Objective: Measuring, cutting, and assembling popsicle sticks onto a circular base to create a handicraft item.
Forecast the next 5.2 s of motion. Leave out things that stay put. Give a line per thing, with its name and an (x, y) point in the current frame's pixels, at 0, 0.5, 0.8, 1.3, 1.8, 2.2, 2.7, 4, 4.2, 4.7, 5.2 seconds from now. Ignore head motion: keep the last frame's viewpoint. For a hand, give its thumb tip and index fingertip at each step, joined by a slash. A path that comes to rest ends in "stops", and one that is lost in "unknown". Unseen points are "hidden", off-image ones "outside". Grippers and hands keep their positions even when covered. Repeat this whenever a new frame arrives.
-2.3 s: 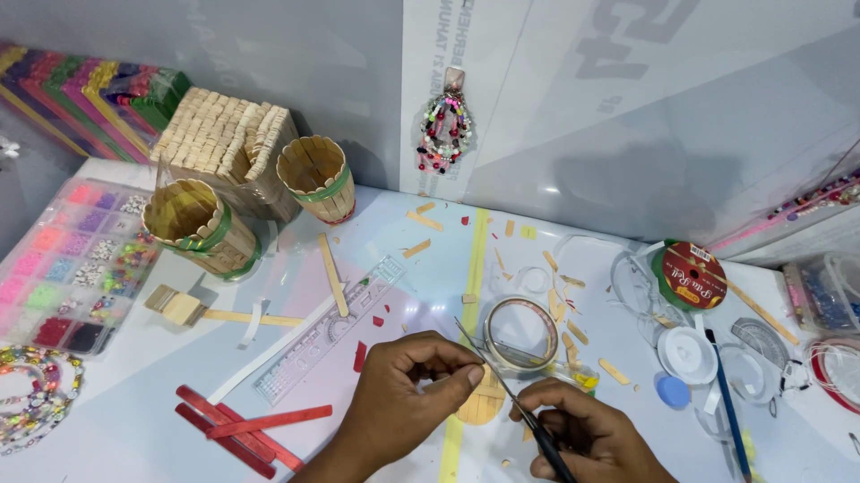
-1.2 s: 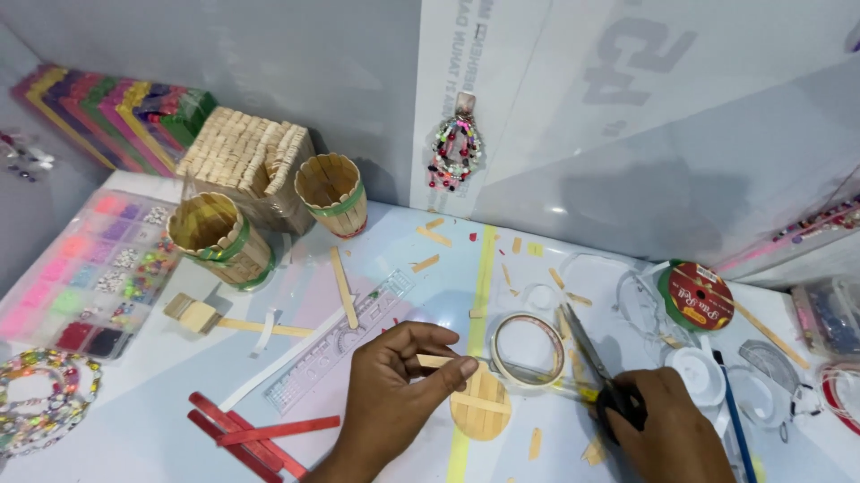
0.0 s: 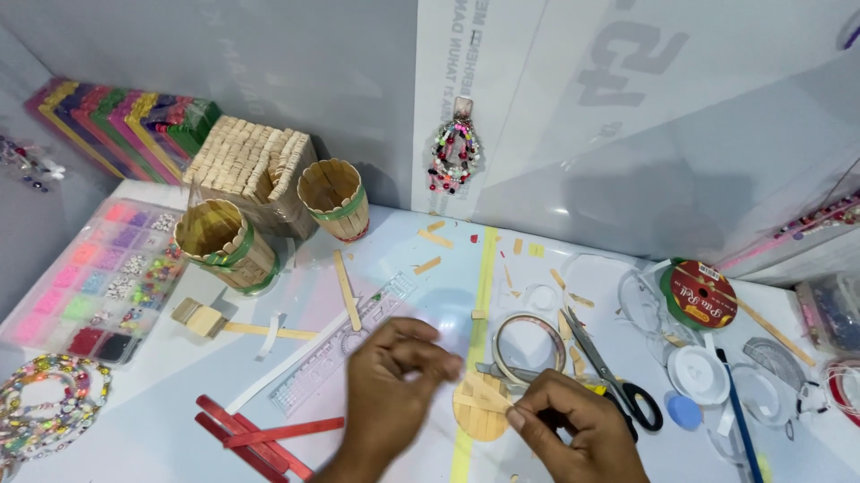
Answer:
short cut popsicle stick: (486, 393) (487, 386) (487, 392) (482, 385) (493, 380) (503, 396) (505, 405) (495, 387) (498, 392) (465, 368) (415, 329)
left hand: (460, 358)/(435, 336) (494, 383)/(488, 396) (477, 370)/(477, 367) (484, 373)/(496, 374) (500, 390)/(501, 380) (508, 406)/(511, 398) (509, 414)/(510, 410) (494, 393)/(493, 387) (496, 394)/(496, 395) (465, 363)/(478, 361) (419, 333)/(432, 341)
right hand: (512, 410)/(525, 427) (507, 408)/(519, 420) (502, 413)/(517, 429) (493, 414)/(500, 417) (576, 394)/(569, 386) (518, 403)/(511, 400) (522, 400)/(513, 415) (500, 391)/(497, 383) (514, 385)/(510, 390) (538, 361)/(539, 359) (513, 396)/(518, 363)

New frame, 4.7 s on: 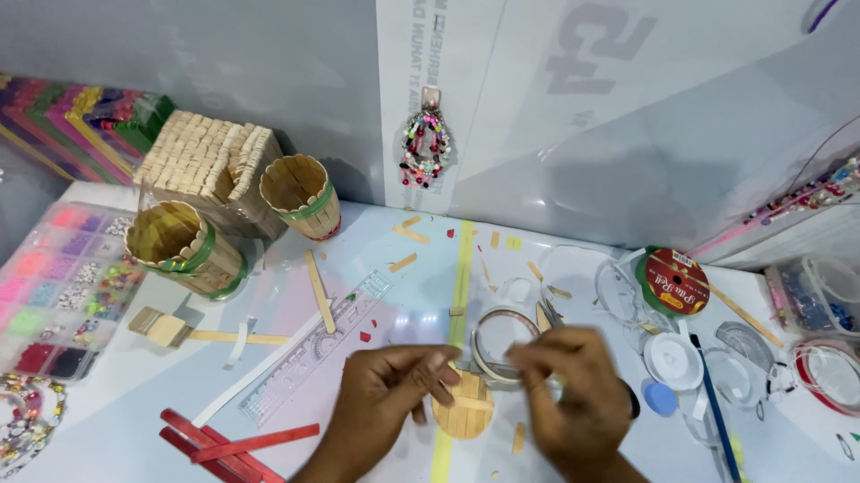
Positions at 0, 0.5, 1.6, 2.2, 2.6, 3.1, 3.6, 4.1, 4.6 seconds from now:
short cut popsicle stick: (443, 365) (392, 326) (389, 328) (424, 334) (420, 323) (413, 284) (413, 293) stops
double-sided tape roll: (505, 343) (505, 343) (470, 263) stops
clear and yellow utility knife: (500, 381) (500, 381) (488, 377) (483, 340) (438, 312) (437, 260) (425, 264) (421, 276) (423, 273)
left hand: (443, 360)/(457, 356) (396, 330)/(409, 338) (404, 325)/(398, 324) (429, 333)/(435, 332) (416, 328)/(421, 327) (412, 288)/(417, 290) (409, 295)/(411, 303) stops
right hand: (517, 355)/(517, 352) (494, 390)/(498, 356) (519, 396)/(508, 374) (506, 361)/(484, 321) (456, 334)/(440, 316) (447, 285)/(435, 283) (433, 300)/(422, 299) stops

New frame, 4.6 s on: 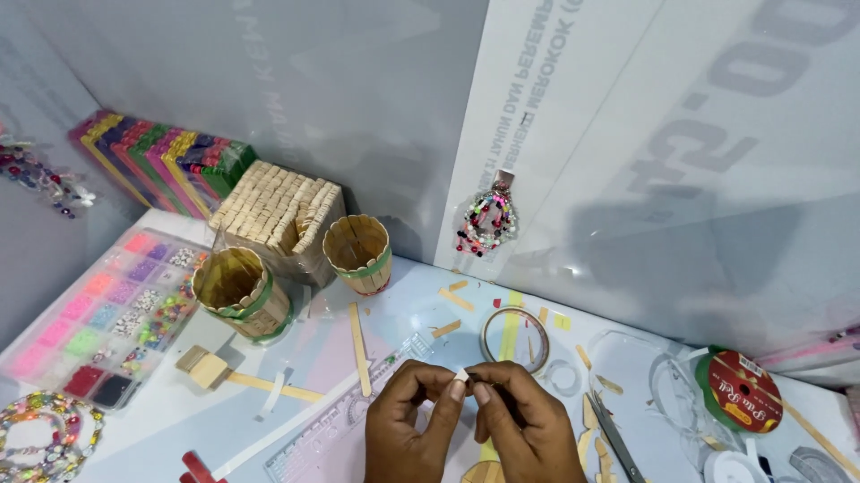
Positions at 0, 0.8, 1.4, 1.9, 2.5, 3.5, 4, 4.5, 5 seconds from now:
clear and yellow utility knife: (500, 396) (503, 396) (501, 394) (502, 395) (503, 396) (502, 410) (509, 406) (514, 408) (507, 417)
left hand: (458, 384)/(458, 387) (460, 385)/(458, 388) (457, 381)/(458, 385) (458, 383)/(461, 386) (456, 382)/(460, 382) (456, 382)/(460, 383) (461, 385)/(466, 367) (468, 396)/(474, 366) (466, 392)/(465, 362)
right hand: (480, 389)/(463, 379) (480, 390)/(463, 381) (480, 390)/(461, 376) (482, 390)/(465, 375) (480, 391)/(463, 375) (478, 398)/(468, 370) (482, 389)/(473, 374) (482, 384)/(485, 388) (475, 389)/(483, 389)

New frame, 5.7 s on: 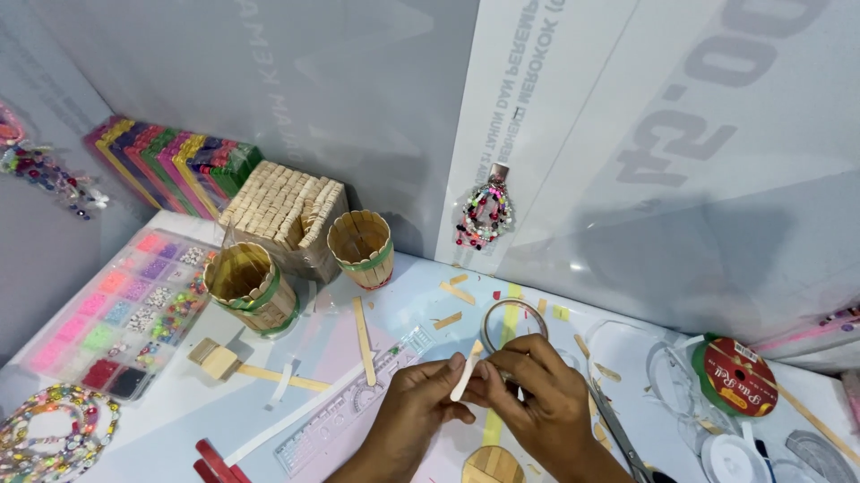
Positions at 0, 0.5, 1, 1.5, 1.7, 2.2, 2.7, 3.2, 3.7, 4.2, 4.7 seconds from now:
short cut popsicle stick: (466, 372) (465, 373) (463, 377) (469, 368) (467, 362) (464, 368) (452, 368) (474, 383) (515, 425) (525, 430) (551, 419)
clear and yellow utility knife: (517, 388) (527, 377) (528, 379) (528, 381) (526, 382) (524, 387) (514, 415) (585, 464) outside stops
white tape backing strip: (462, 380) (461, 380) (459, 383) (471, 375) (465, 369) (465, 372) (460, 396) (542, 437) hidden hidden hidden
left hand: (461, 357)/(490, 372) (458, 352)/(480, 376) (462, 355)/(477, 374) (462, 362)/(466, 376) (458, 359)/(466, 369) (457, 361)/(457, 373) (454, 353)/(469, 351) (471, 365)/(487, 374) (511, 417)/(522, 427) (518, 422)/(528, 438) (508, 437)/(512, 427)
right hand: (486, 364)/(491, 360) (483, 368)/(493, 366) (477, 377)/(486, 371) (478, 374)/(489, 369) (475, 371)/(491, 362) (475, 380)/(475, 374) (478, 418)/(478, 417) (567, 455)/(568, 450) (524, 452)/(517, 404) (520, 440)/(521, 433) (559, 424)/(552, 411)

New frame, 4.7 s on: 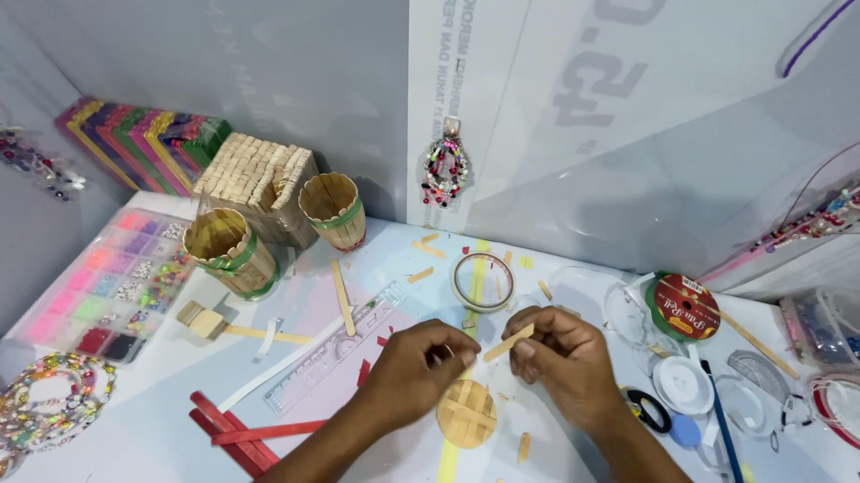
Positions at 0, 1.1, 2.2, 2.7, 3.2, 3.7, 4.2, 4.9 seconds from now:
short cut popsicle stick: (508, 342) (501, 343) (489, 340) (479, 344) (495, 331) (495, 344) (482, 359) (482, 374)
round popsicle-stick base: (466, 413) (465, 359) (476, 346) (470, 360) (482, 387) (479, 377) stops
left hand: (473, 363)/(478, 356) (487, 370)/(471, 355) (474, 356)/(475, 331) (474, 367)/(457, 334) (462, 392)/(491, 372) (478, 401)/(474, 339) (476, 372)/(476, 353) (466, 378)/(469, 363)
right hand: (515, 345)/(510, 336) (508, 337)/(510, 333) (494, 347)/(498, 335) (484, 355)/(478, 335) (500, 344)/(493, 327) (503, 358)/(502, 319) (489, 371)/(483, 331) (493, 382)/(493, 361)

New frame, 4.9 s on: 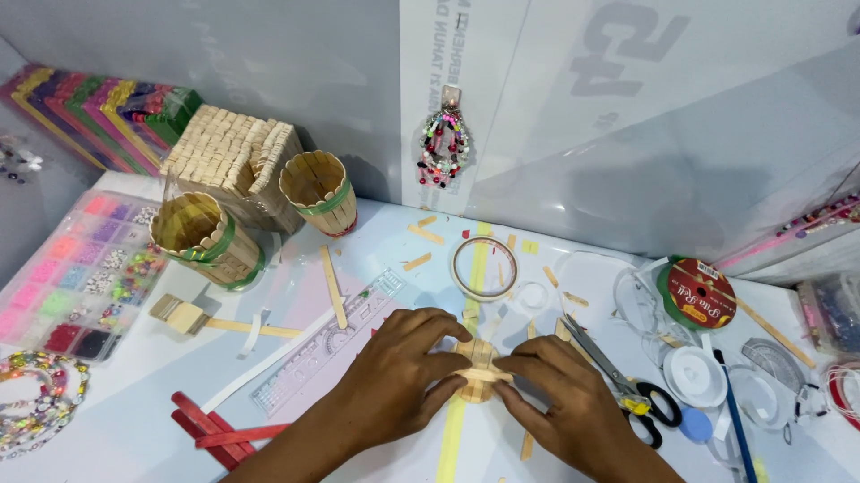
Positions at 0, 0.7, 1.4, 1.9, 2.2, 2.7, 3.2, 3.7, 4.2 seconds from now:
left hand: (465, 380)/(469, 364) (435, 393)/(469, 354) (443, 389)/(461, 362) (440, 385)/(458, 357) (439, 384)/(459, 356) (450, 378)/(455, 370) stops
right hand: (496, 385)/(496, 362) (491, 397)/(493, 379) (486, 400)/(488, 386) (486, 398)/(488, 383) (487, 399)/(488, 384) (487, 398)/(488, 380) (487, 398)/(485, 379) (498, 399)/(485, 377) (502, 394)/(485, 373)

